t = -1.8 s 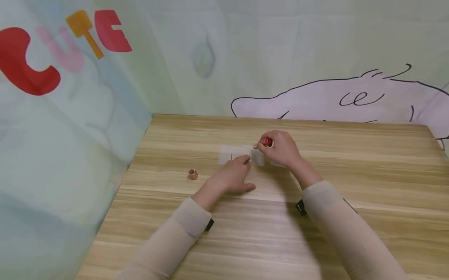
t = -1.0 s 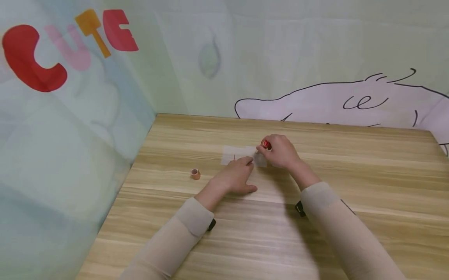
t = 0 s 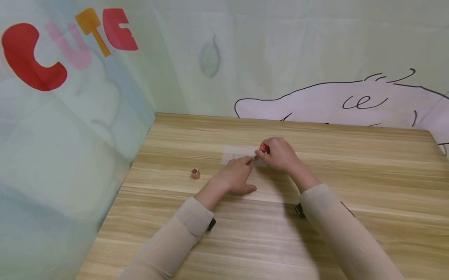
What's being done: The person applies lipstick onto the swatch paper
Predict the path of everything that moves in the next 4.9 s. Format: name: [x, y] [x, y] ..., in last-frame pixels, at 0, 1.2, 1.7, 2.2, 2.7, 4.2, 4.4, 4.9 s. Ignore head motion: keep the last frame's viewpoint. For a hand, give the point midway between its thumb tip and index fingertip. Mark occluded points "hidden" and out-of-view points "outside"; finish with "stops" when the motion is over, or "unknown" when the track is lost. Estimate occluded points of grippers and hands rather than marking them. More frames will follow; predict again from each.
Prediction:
red and gold lipstick tube: [262, 149] [278, 140] [290, 140] [297, 142] [296, 143] [291, 149] stops
left hand: [246, 175] [247, 175] [258, 172] [270, 176] [275, 175] unknown
right hand: [250, 153] [263, 142] [276, 141] [281, 142] [279, 143] [278, 151] stops

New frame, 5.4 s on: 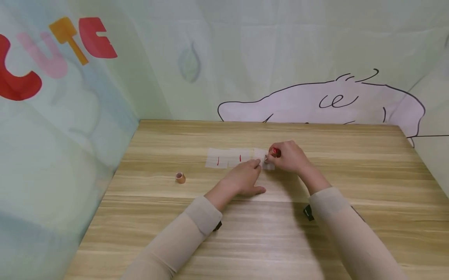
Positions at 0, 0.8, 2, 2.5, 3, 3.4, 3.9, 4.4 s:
red and gold lipstick tube: [273, 153] [277, 146] [258, 154] [256, 155] [257, 156] [255, 157] [254, 157] [251, 157]
left hand: [254, 177] [254, 177] [246, 156] [243, 157] [243, 157] [240, 158] [236, 159] [225, 158]
right hand: [261, 156] [263, 147] [249, 154] [249, 151] [249, 152] [245, 154] [242, 158] [240, 157]

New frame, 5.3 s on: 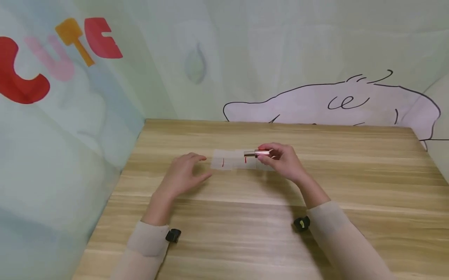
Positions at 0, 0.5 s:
left hand: [201, 166] [184, 176]

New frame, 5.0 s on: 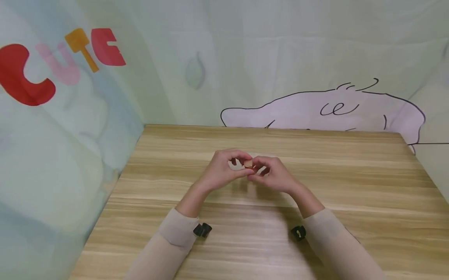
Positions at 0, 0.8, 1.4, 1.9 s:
red and gold lipstick tube: [253, 170] [273, 167] [288, 168] [286, 167]
rose gold lipstick cap: [248, 164] [273, 162] [287, 162] [286, 162]
left hand: [244, 166] [268, 163] [281, 164] [279, 164]
right hand: [239, 174] [259, 167] [273, 167] [273, 166]

